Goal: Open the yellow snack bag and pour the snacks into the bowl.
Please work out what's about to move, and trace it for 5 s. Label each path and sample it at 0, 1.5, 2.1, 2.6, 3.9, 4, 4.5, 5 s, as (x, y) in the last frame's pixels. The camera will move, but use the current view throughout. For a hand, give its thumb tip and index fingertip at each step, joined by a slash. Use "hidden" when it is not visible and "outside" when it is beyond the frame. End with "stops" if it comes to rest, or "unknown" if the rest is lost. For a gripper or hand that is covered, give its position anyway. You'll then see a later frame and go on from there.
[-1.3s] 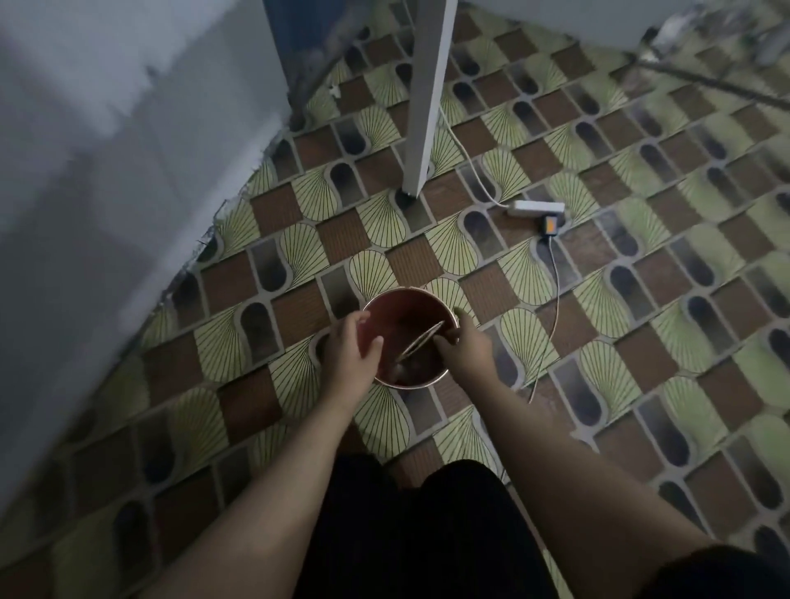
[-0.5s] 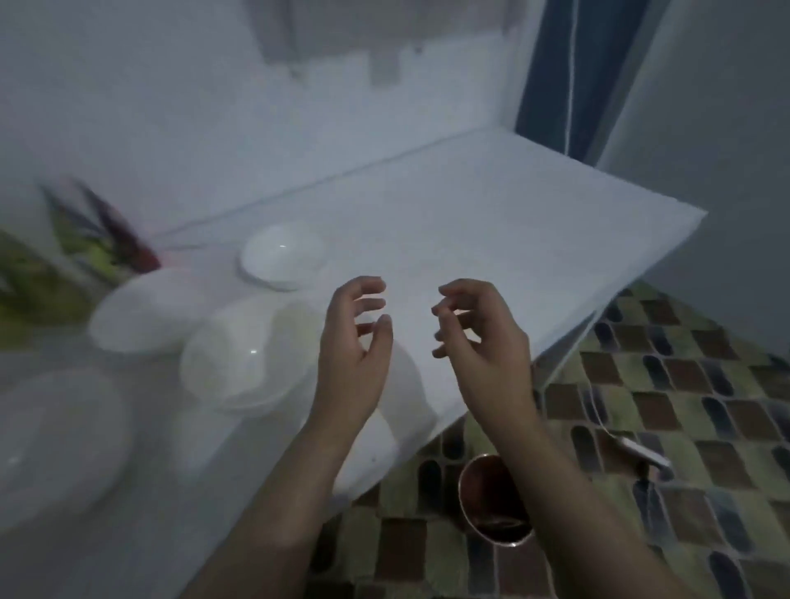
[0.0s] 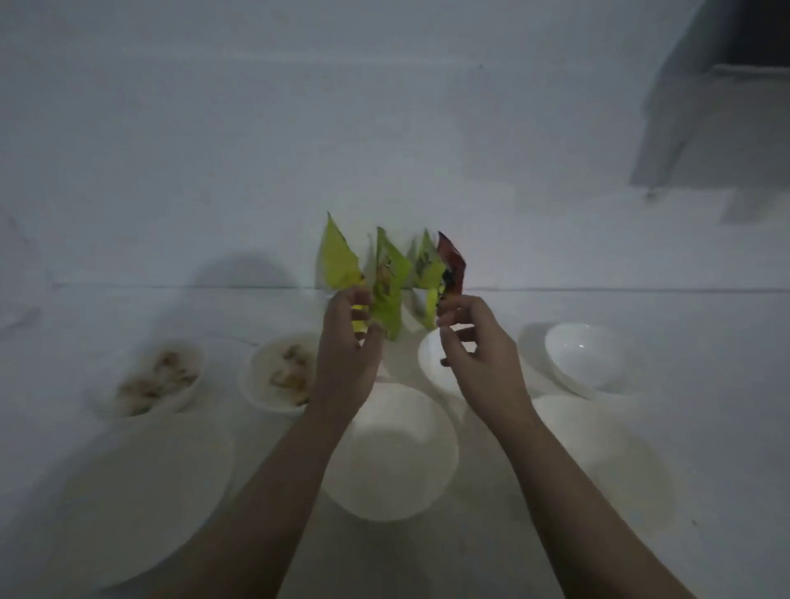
yellow snack bag: (342, 272) (365, 228) outside outside outside outside outside outside
left hand: (376, 323)/(376, 294) (346, 224)/(352, 235) outside/(759, 309) outside outside outside outside outside
right hand: (447, 327)/(441, 308) (377, 238)/(384, 219) outside outside outside outside outside outside

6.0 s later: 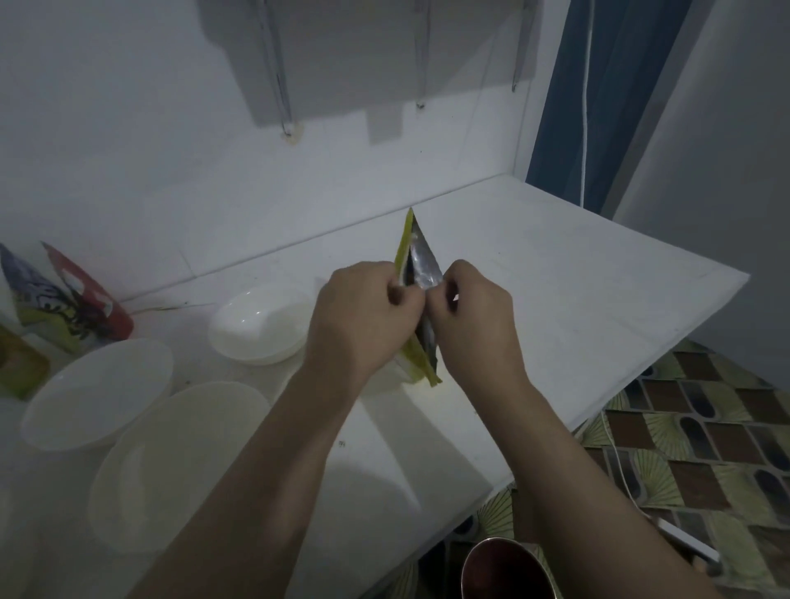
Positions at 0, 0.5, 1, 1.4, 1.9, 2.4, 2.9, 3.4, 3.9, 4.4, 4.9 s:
yellow snack bag: (418, 306) (394, 301) (358, 312) (159, 278) outside outside outside outside outside outside outside
left hand: (401, 280)/(385, 307) (353, 268)/(335, 306) (324, 280)/(314, 312) (74, 269)/(91, 309) outside outside outside outside outside outside outside
right hand: (438, 279)/(449, 303) (454, 254)/(457, 278) (378, 289)/(382, 296) (227, 247)/(208, 208) outside outside outside outside (14, 299)/(9, 301) (41, 305)/(42, 307) (48, 303)/(40, 312)

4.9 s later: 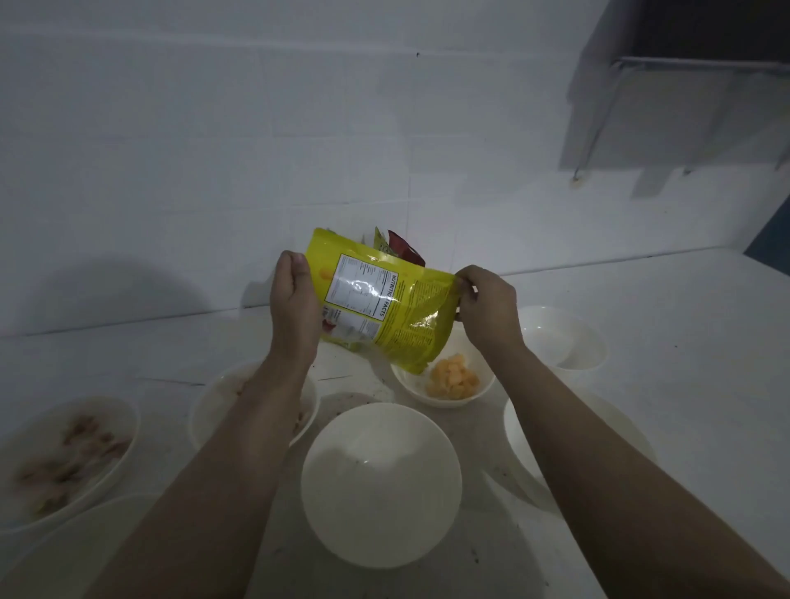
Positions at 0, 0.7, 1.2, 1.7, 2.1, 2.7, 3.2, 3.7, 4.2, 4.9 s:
yellow snack bag: (383, 298) (374, 297) (369, 294) (358, 294) (421, 291) (543, 284) (551, 290) (551, 284) (551, 284) (584, 285)
left hand: (298, 254)/(308, 279) (285, 256)/(295, 283) (277, 262)/(290, 288) (257, 275)/(274, 299) (321, 276)/(344, 293) (471, 263)/(447, 253) (506, 246)/(508, 255) (508, 242)/(504, 270) (509, 238)/(512, 264) (558, 232)/(544, 258)
right hand: (465, 284)/(451, 289) (456, 284)/(442, 286) (452, 268)/(440, 273) (446, 247)/(434, 248) (501, 240)/(488, 242) (612, 244)/(599, 244) (600, 263)/(588, 263) (597, 268)/(587, 269) (597, 275)/(587, 274) (594, 256)/(579, 256)

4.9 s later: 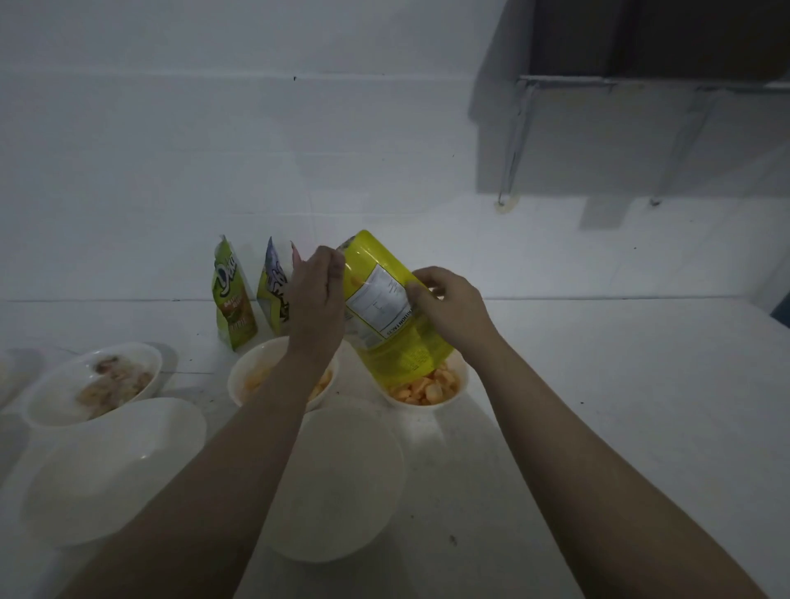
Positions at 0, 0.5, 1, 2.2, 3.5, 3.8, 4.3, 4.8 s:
yellow snack bag: (389, 311) (402, 309) (419, 300) (421, 308) (419, 299) (411, 311) (363, 290) (485, 357)
left hand: (333, 252)/(337, 278) (362, 258)/(349, 263) (395, 266)/(387, 248) (391, 306)/(395, 291) (378, 299)/(378, 281) (353, 253)/(367, 248) (277, 270)/(283, 268) (412, 370)/(382, 306)
right hand: (411, 282)/(404, 281) (425, 266)/(418, 267) (464, 262)/(458, 259) (460, 255)/(454, 266) (447, 250)/(445, 260) (428, 275)/(436, 274) (420, 321)/(423, 318) (553, 428)/(543, 423)

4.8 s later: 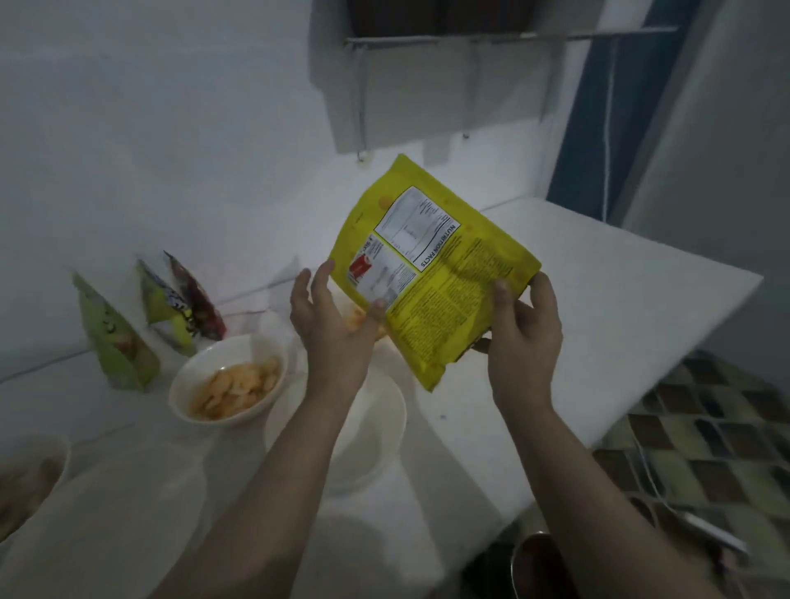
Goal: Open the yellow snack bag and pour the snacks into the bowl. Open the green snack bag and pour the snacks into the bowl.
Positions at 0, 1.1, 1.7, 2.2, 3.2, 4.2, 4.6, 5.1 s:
yellow snack bag: (430, 269) outside outside outside hidden hidden hidden hidden
green Deka snack bag: (116, 338) (116, 338) (116, 338) (116, 338) (116, 338) outside outside hidden
left hand: (383, 299)/(334, 260) (575, 582)/(561, 557) (551, 585)/(545, 566) (626, 491)/(643, 478) (32, 355)/(48, 355) outside outside unknown
right hand: (504, 283)/(499, 280) outside outside (690, 510)/(677, 495) (111, 339)/(124, 324) outside outside unknown

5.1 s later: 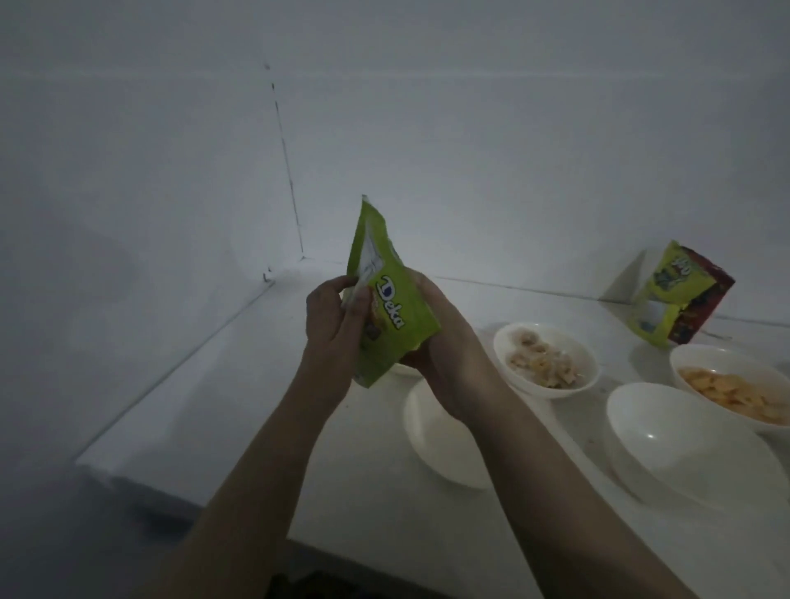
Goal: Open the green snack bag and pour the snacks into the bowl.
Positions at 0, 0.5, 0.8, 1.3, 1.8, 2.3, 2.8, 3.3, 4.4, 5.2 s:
green Deka snack bag: (384, 296) (307, 363) (294, 362) (277, 359) (278, 366) (275, 364) (280, 365) (283, 363) (311, 340) (403, 337)
left hand: (366, 278)/(361, 279) (311, 341)/(327, 326) (306, 337)/(298, 363) (292, 338)/(281, 360) (293, 337)/(275, 357) (284, 343)/(264, 360) (303, 343)/(296, 347) (286, 349)/(285, 348) (300, 335)/(303, 339) (352, 305)/(352, 305)
right hand: (406, 275)/(378, 273) (323, 346)/(313, 330) (311, 350)/(315, 333) (305, 337)/(296, 353) (306, 340)/(310, 368) (297, 347)/(296, 366) (297, 354)/(303, 369) (320, 355)/(319, 369) (340, 325)/(342, 346) (463, 349)/(473, 362)

